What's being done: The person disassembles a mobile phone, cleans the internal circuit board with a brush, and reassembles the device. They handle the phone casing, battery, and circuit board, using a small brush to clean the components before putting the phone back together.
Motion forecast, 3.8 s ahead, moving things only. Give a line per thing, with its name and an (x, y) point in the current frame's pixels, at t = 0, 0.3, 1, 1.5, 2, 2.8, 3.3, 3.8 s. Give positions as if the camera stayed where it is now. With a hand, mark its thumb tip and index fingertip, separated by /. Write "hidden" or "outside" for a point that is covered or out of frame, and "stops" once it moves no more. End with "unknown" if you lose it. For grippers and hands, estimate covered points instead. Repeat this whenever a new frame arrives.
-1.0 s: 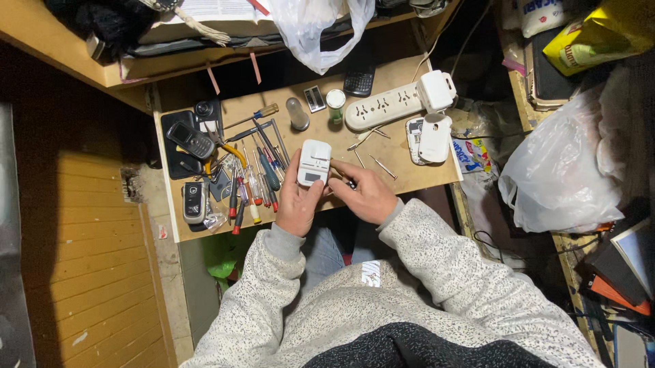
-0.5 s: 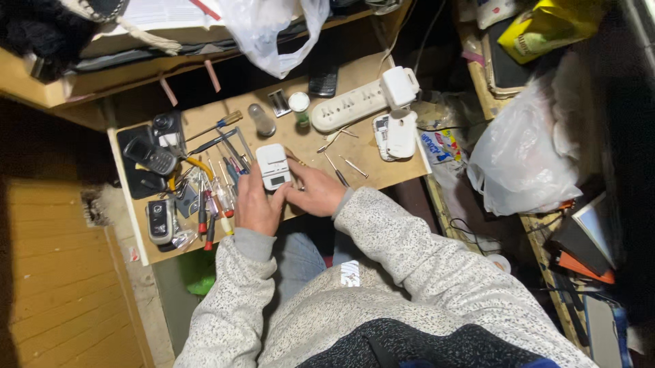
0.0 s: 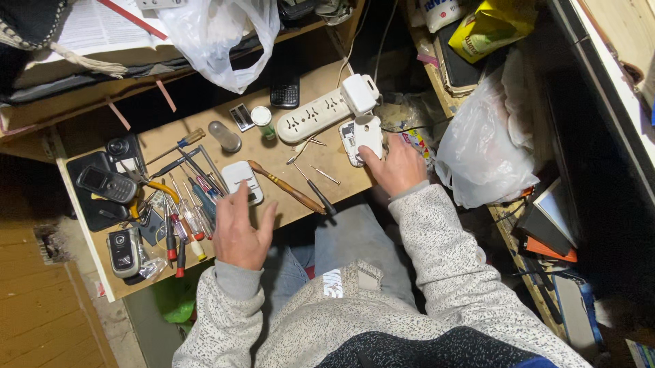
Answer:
white phone back cover: (369, 137) (371, 140) (312, 161) stops
white phone body with exposed internals: (351, 142) (351, 142) (356, 143) (331, 192) (306, 188) (289, 211) stops
black phone battery: hidden hidden hidden (357, 212) (356, 210) (313, 191) (292, 219) (290, 225)
left hand: (278, 206)/(246, 183) (304, 220)/(292, 202) (320, 236)/(317, 221) (314, 196)/(327, 178) (283, 174)/(320, 163) (266, 200)/(299, 196) (272, 203)/(306, 201) (269, 205)/(301, 199)
right hand: (357, 151)/(376, 148) (374, 150)/(386, 158) (343, 161)/(370, 147) (330, 217)/(348, 187) (362, 206)/(347, 191) (321, 184)/(313, 173) (300, 214)/(298, 202) (300, 220)/(291, 211)

